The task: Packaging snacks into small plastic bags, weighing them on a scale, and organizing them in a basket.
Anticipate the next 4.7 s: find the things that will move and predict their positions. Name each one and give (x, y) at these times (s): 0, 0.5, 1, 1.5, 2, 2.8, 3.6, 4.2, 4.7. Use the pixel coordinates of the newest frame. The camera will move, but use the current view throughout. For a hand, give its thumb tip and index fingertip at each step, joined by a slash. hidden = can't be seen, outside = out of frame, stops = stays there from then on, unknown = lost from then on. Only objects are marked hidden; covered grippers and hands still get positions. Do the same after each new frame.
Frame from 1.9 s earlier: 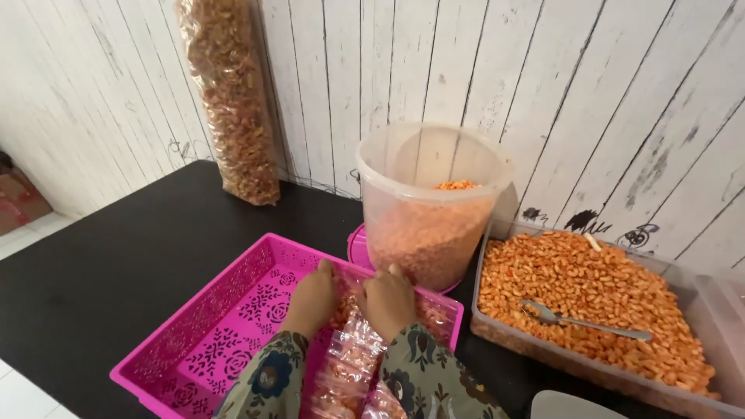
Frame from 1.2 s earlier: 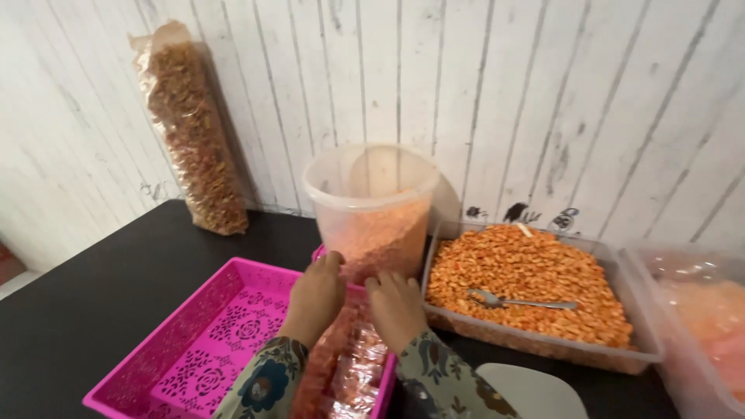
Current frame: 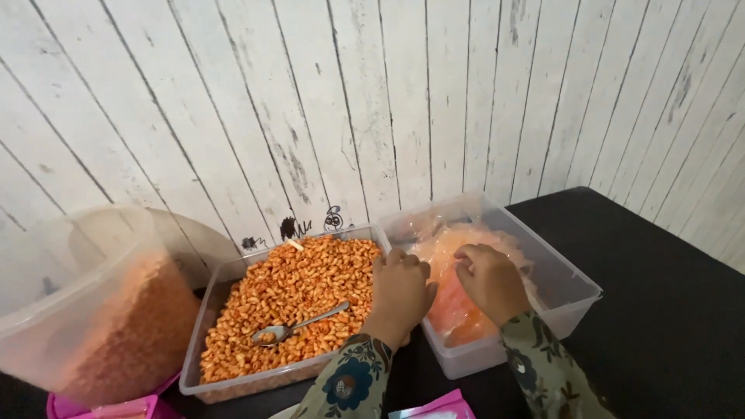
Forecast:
small clear zip bag: hidden hidden hidden hidden hidden (443, 270) (437, 273) (348, 260) (250, 289)
left hand: (435, 287)/(424, 279) (434, 287)/(416, 280) (422, 277)/(418, 274) (421, 282)/(423, 280) (430, 286)/(429, 272) (431, 280)/(431, 284) (428, 270)/(432, 266) (347, 256)/(337, 274) (246, 296)/(243, 313)
right hand: (459, 266)/(455, 258) (445, 274)/(443, 261) (447, 283)/(444, 268) (448, 285)/(447, 274) (451, 283)/(451, 275) (452, 284)/(455, 279) (444, 280)/(454, 280) (445, 266)/(451, 258) (262, 331)/(280, 305)

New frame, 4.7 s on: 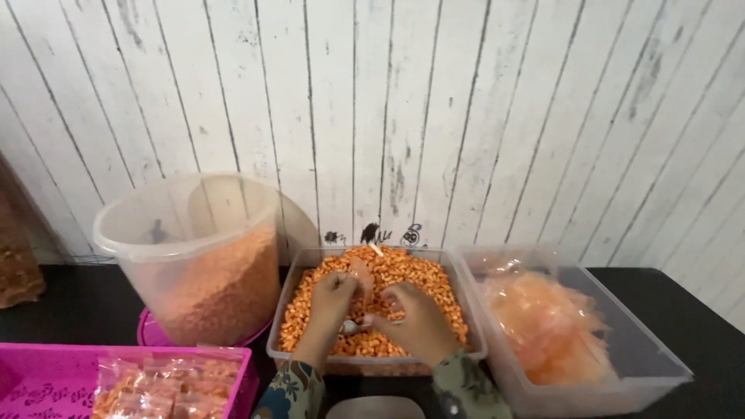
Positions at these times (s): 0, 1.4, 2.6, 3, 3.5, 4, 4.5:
metal spoon: (361, 327) (361, 327) (369, 324) (368, 327) (366, 307) (377, 309) (381, 295)
small clear zip bag: (360, 277) (356, 292) (315, 288) (307, 292) (310, 292) (314, 295) (330, 308)
left hand: (353, 282)/(352, 296) (353, 306)/(348, 316) (327, 295)/(304, 267) (322, 291)/(301, 272) (323, 290)/(301, 269) (326, 296)/(305, 270) (348, 318)/(334, 281)
right hand: (367, 317)/(380, 299) (366, 303)/(375, 310) (393, 320)/(409, 324) (403, 322)/(408, 327) (399, 286)/(395, 301) (414, 288)/(405, 290) (421, 270)/(412, 276)

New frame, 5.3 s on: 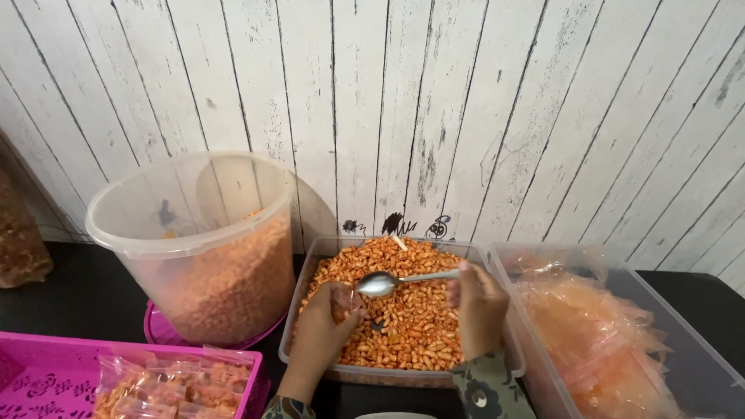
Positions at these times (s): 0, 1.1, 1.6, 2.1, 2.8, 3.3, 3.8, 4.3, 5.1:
metal spoon: (410, 279) (423, 298) (398, 294) (423, 290) (412, 313) (397, 284) (417, 294) (407, 320) (390, 285)
left hand: (360, 312)/(347, 299) (361, 313)/(342, 278) (373, 325)/(356, 287) (359, 305)/(331, 272) (355, 311)/(330, 271) (367, 317)/(343, 276) (361, 309)/(338, 274) stops
right hand: (463, 268)/(453, 268) (478, 275)/(464, 285) (447, 274)/(437, 271) (467, 274)/(456, 273) (464, 285)/(451, 295) (451, 272)/(440, 271) (461, 279)/(453, 278) (447, 289)/(437, 301) (443, 275)/(431, 273)

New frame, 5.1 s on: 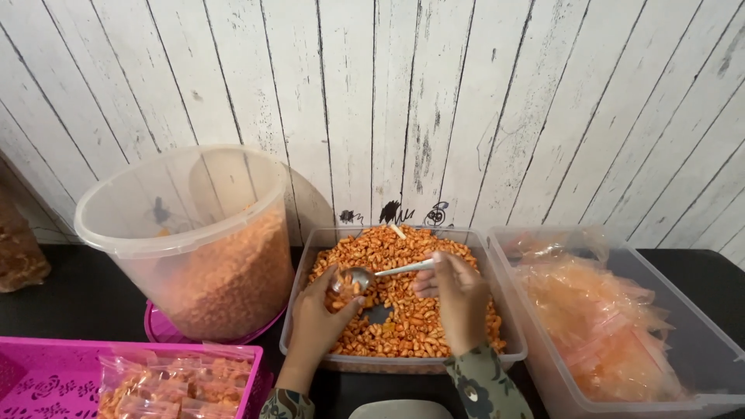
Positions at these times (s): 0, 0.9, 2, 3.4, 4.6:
metal spoon: (387, 272) (406, 304) (413, 303) stops
small clear zip bag: (343, 294) (338, 292) (418, 390) (407, 415) (396, 401)
left hand: (360, 299)/(336, 264) (354, 291)/(330, 260) (406, 364)/(400, 351) (328, 388)/(332, 380) (405, 375)/(402, 354)
right hand: (438, 260)/(427, 259) (457, 280)/(458, 282) (419, 357)/(415, 341) (456, 370)/(446, 370) (397, 367)/(397, 352)

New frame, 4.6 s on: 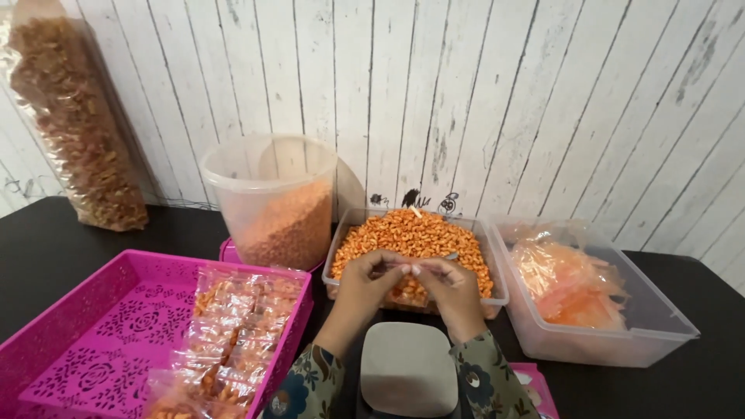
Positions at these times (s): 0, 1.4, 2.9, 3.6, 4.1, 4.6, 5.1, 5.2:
small clear zip bag: (407, 285) (179, 301) (210, 282) stops
left hand: (415, 270)/(414, 260) (165, 286)/(176, 283) (434, 281)/(428, 265) (529, 260)/(524, 239) (539, 255)/(541, 258) (537, 268)/(547, 258) (539, 264)/(552, 257) (538, 265)/(554, 259)
right hand: (410, 266)/(410, 260) (182, 293)/(196, 304) (466, 256)/(462, 257) (559, 264)/(551, 269) (573, 257)/(569, 261) (596, 270)/(604, 261) (552, 273)/(550, 269) (555, 273)/(549, 276)

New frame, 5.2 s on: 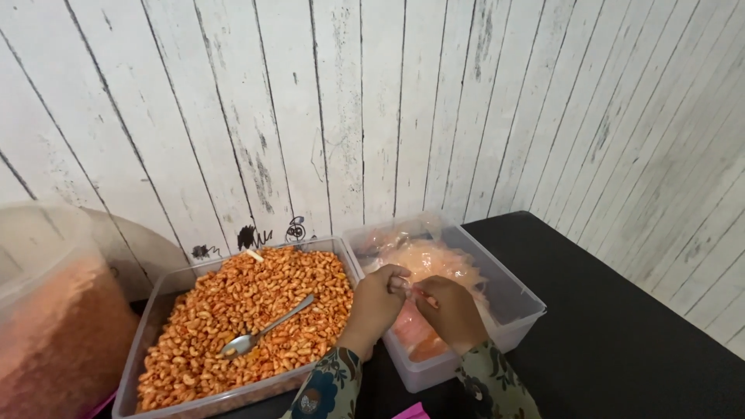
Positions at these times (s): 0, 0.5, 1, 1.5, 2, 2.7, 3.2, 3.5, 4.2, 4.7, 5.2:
small clear zip bag: (409, 287) (407, 292) (426, 281) (432, 281) (251, 312) (214, 321) (236, 322) (237, 335) (237, 335) (236, 345) (205, 336)
left hand: (396, 291)/(411, 277) (408, 289)/(407, 279) (392, 290)/(399, 278) (397, 291)/(389, 267) (234, 316)/(210, 296) (198, 329)/(173, 313) (238, 347)/(243, 327) (229, 349)/(234, 343) (252, 357)/(220, 307) (254, 359)/(229, 322) (230, 346)/(207, 315)
right hand: (415, 293)/(412, 295) (415, 309)/(415, 309) (460, 273)/(447, 265) (478, 268)/(463, 261) (289, 301)/(293, 286) (240, 316)/(239, 320) (230, 331)/(244, 338) (231, 339)/(247, 342) (253, 327)/(245, 319) (245, 331)/(235, 333) (286, 294)/(301, 277)

